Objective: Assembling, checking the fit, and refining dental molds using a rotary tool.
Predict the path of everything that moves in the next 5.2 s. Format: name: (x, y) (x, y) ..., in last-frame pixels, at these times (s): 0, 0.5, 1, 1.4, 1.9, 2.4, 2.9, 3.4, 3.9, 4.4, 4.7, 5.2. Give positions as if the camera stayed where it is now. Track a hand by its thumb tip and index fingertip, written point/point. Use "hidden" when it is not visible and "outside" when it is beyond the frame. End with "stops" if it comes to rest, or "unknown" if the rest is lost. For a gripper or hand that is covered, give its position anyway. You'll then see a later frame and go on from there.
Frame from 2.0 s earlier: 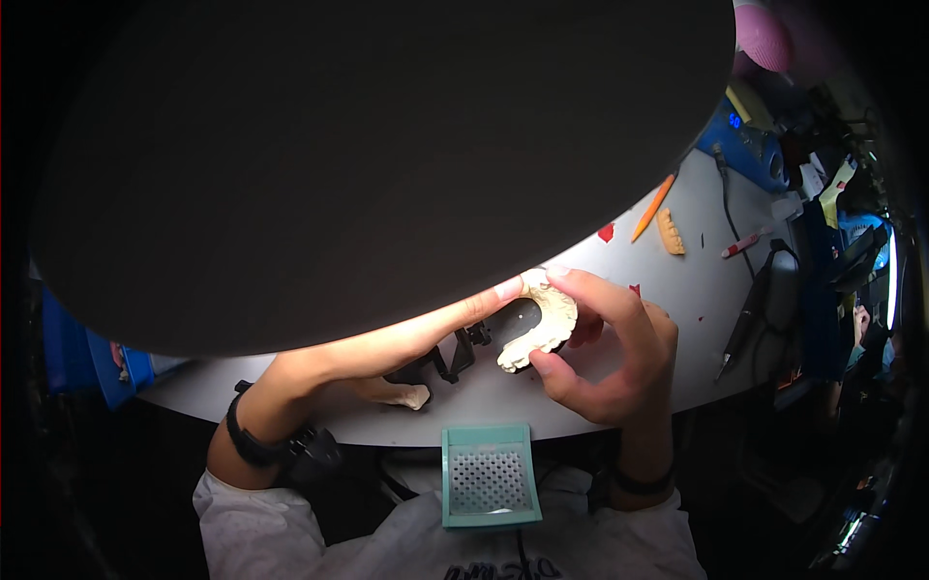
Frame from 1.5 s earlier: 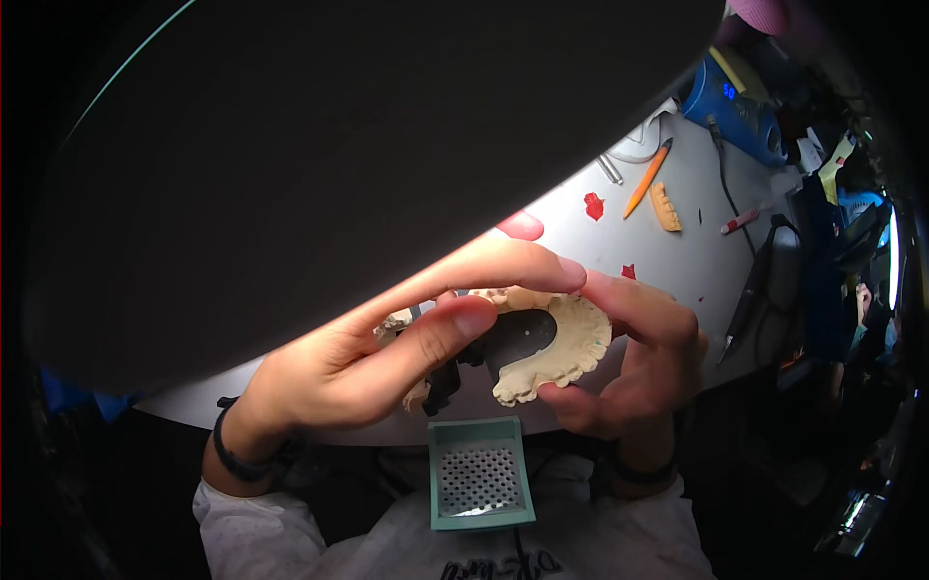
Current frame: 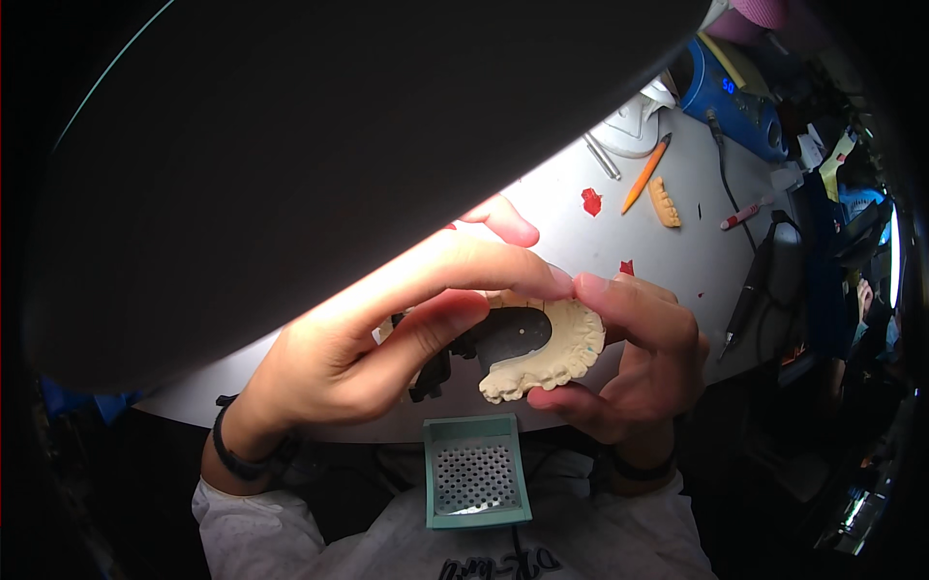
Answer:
hinged dental model with two plaster arches: (482, 345) (478, 345) (477, 344) (480, 343) (464, 322) (488, 277) (584, 288) (573, 299) (575, 301) (584, 307) (588, 311) (594, 308)
left hand: (480, 313)/(533, 291) (488, 316)/(533, 282) (490, 314)/(539, 264) (484, 315)/(532, 256) (493, 358)/(514, 235) (346, 222)/(369, 202) (470, 299)/(471, 231) (497, 315)/(483, 222) (507, 309)/(495, 232) (512, 309)/(509, 239) (515, 308)/(513, 240) (388, 210)/(393, 183)
right hand: (512, 392)/(583, 280) (517, 391)/(576, 280) (517, 412)/(582, 282) (522, 388)/(583, 279) (530, 360)/(551, 293) (541, 350)/(585, 178) (646, 348)/(671, 257) (603, 398)/(642, 281) (604, 383)/(637, 281) (639, 380)/(650, 264) (635, 394)/(653, 267) (662, 385)/(673, 260)

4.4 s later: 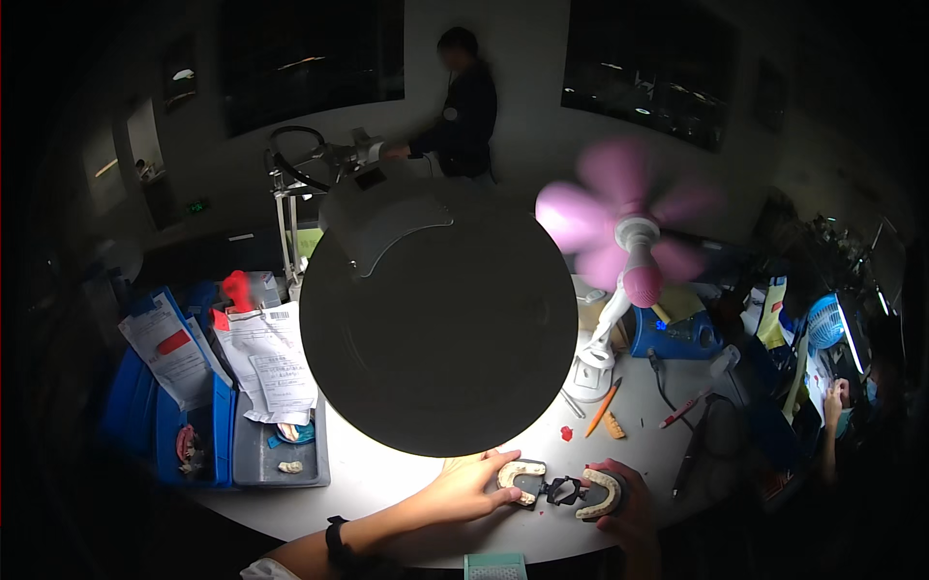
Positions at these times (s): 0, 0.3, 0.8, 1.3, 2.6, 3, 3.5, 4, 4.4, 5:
hinged dental model with two plaster arches: (563, 492) (566, 493) (567, 488) (569, 486) (523, 486) (526, 478) stops
red articulating paper strip: (489, 443) (489, 443) (489, 443) hidden (530, 490) (528, 488) (531, 482) (530, 486) (526, 479) (523, 488)
left hand: (519, 496)/(518, 458) (521, 495)/(520, 458) (451, 437)/(453, 422) (444, 456)/(431, 436) (514, 483)/(503, 491) (516, 484)/(508, 491) (513, 478)/(512, 481) (514, 480)/(511, 484) (509, 472)/(509, 476) (513, 483)/(508, 487)
right hand: (599, 523)/(607, 461) (598, 532)/(610, 463) (610, 520)/(621, 455) (619, 532)/(632, 454) (527, 507)/(539, 449) (532, 500)/(539, 447) (533, 495)/(556, 438) (530, 499)/(545, 445) (537, 497)/(564, 441) (526, 501)/(549, 447)

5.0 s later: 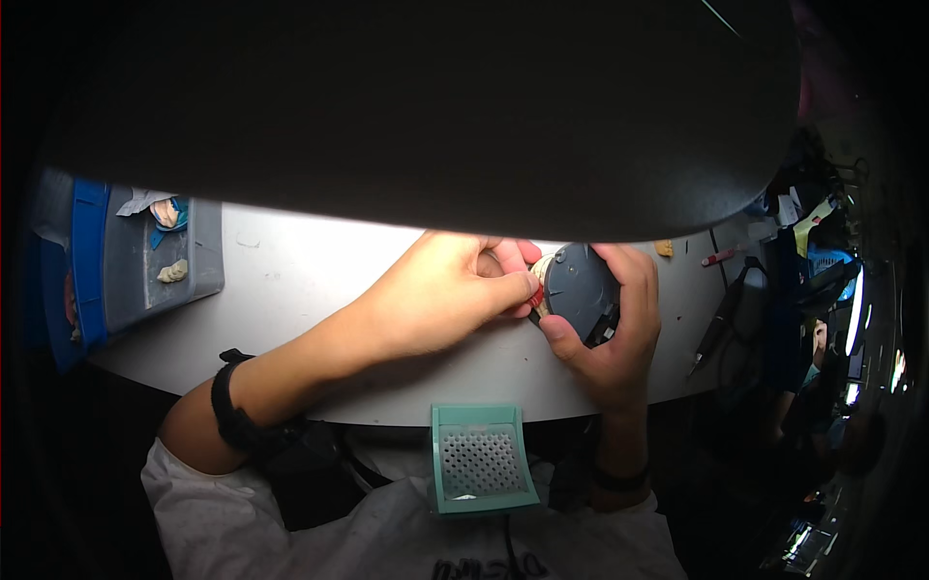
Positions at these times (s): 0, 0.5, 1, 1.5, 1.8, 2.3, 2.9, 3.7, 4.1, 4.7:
hinged dental model with two plaster arches: (579, 293) (578, 292) (581, 297) (621, 292) (646, 299) (614, 290) (621, 270) stops
black rotary handpiece: (718, 319) (718, 319) (718, 319) (718, 319) (718, 319) (718, 319) (722, 306) (623, 407) stops
red articulating paper strip: (536, 296) (536, 297) (533, 291) hidden hidden hidden (500, 203) stops
small dental crown: hidden hidden hidden hidden hidden (532, 283) (559, 305) (559, 318) stops
left hand: (524, 285)/(515, 291) (524, 287)/(514, 294) (516, 282)/(505, 289) (495, 285)/(517, 251) (530, 324)/(551, 297) (525, 302)/(535, 286) (547, 333)/(554, 284) (550, 345)/(544, 312) (549, 344)/(542, 315) (546, 337)/(540, 308)
right hand: (541, 321)/(596, 241) (538, 323)/(604, 238) (529, 335)/(606, 239) (582, 392)/(713, 247) (611, 424)/(727, 272) (613, 349)/(660, 281) (711, 317)/(719, 319) (569, 402)/(616, 354) (568, 392)/(614, 352) (568, 392)/(606, 353)

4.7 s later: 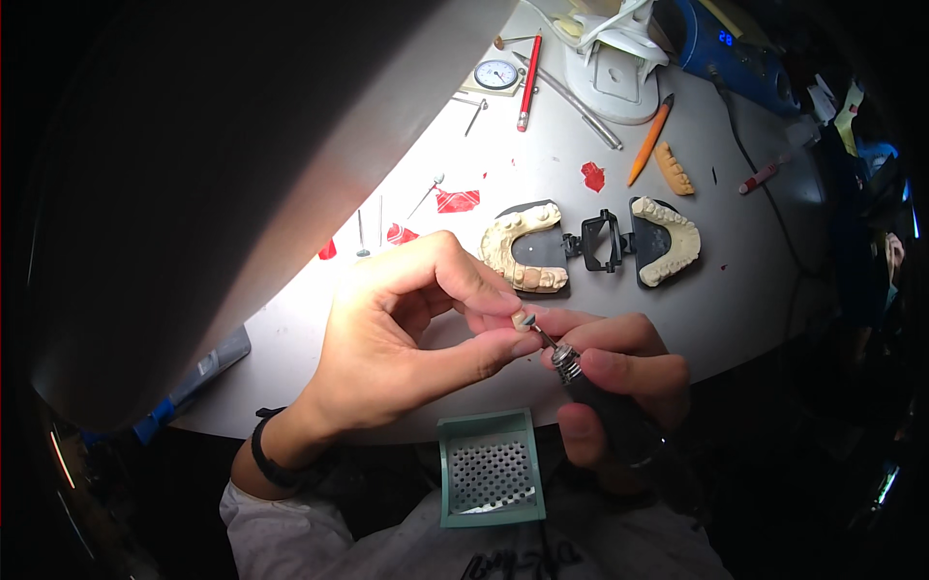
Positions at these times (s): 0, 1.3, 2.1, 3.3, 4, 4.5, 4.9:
black rotary handpiece: (618, 413) (616, 409) hidden (663, 370) (647, 375) (647, 375) (640, 380)
small dental crown: (521, 320) (518, 313) (517, 314) (516, 272) hidden hidden hidden
small dental crown: (547, 278) (547, 278) (547, 278) (547, 278) (547, 278) (534, 278) (529, 274)
left hand: (516, 347)/(495, 318) (514, 341)/(491, 307) (510, 342)/(490, 306) (507, 305)/(503, 265) (516, 298)/(521, 265) (513, 295)/(520, 268) (514, 290)/(519, 260)

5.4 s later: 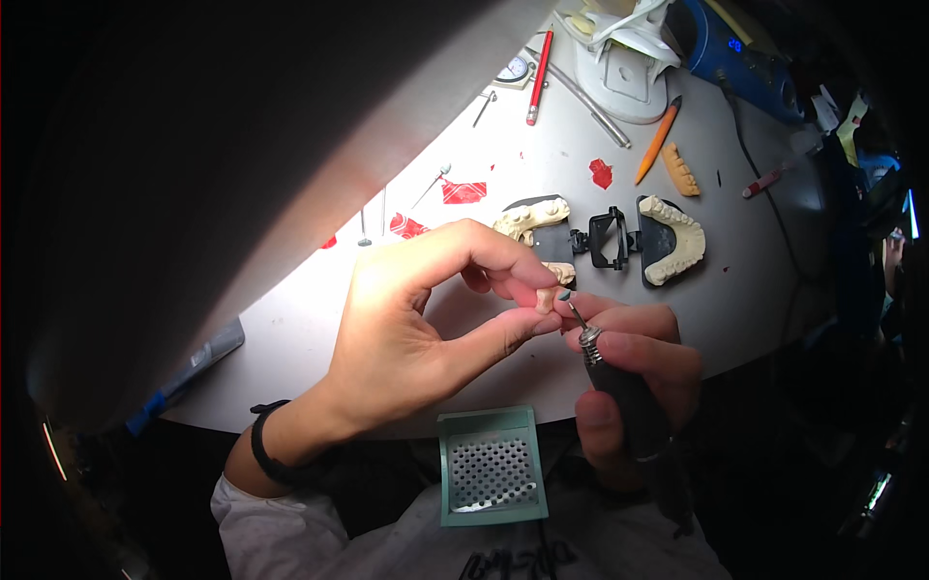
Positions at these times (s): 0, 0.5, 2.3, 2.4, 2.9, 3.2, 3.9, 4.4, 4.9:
black rotary handpiece: (631, 402) (621, 407) (630, 400) (613, 403) (620, 403) (616, 406) (620, 418) (665, 407) (791, 268)
small dental crown: (544, 300) (537, 303) (528, 307) (520, 302) (526, 301) (520, 300) (513, 306) (416, 284) hidden
left hand: (529, 325)/(531, 284) (531, 321)/(529, 287) (525, 323)/(524, 287) (521, 321)/(520, 285) (524, 319)/(523, 283) (519, 319)/(520, 281) (511, 325)/(507, 286) (424, 291)/(404, 256) (504, 225)/(499, 197)
right hand: (578, 405)/(608, 335) (560, 398)/(587, 342) (557, 390)/(586, 343) (546, 389)/(575, 343) (547, 387)/(574, 344) (549, 388)/(572, 343) (542, 392)/(567, 350) (602, 387)/(615, 353) (767, 284)/(762, 265)

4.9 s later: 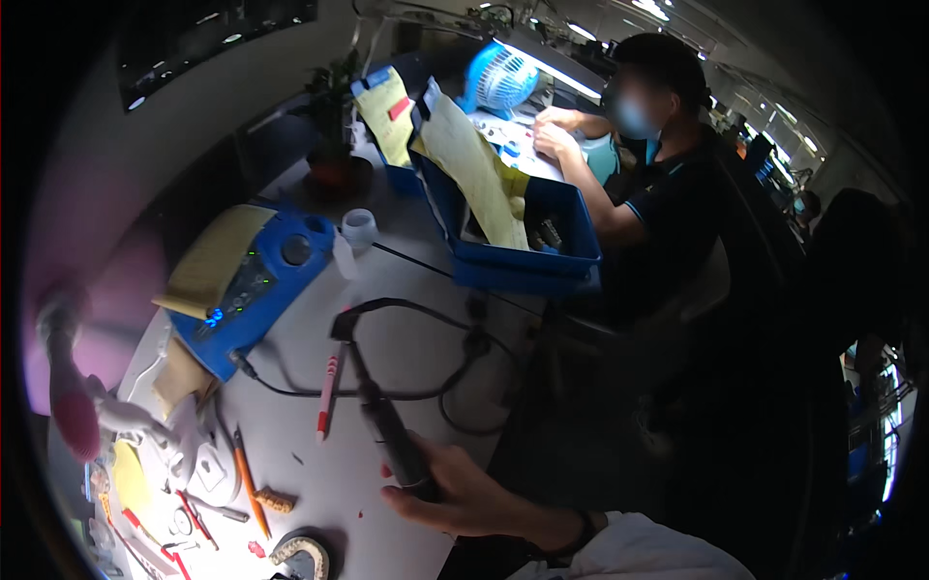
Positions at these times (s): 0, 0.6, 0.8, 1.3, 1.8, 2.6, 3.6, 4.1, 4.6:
black rotary handpiece: (395, 439) (360, 464) (355, 462) (360, 461) (380, 408) (366, 440) stops
left hand: (281, 576)/(262, 569) (290, 537)/(273, 527) (293, 537)/(276, 527) (297, 544)/(280, 535) outside outside outside outside outside
right hand: (380, 496)/(384, 459) (368, 515)/(380, 485) (370, 519)/(380, 486) (366, 513)/(376, 479) (383, 441)/(388, 395) (337, 543)/(316, 532) (325, 544)/(301, 516) (324, 551)/(296, 524) (329, 558)/(295, 530)

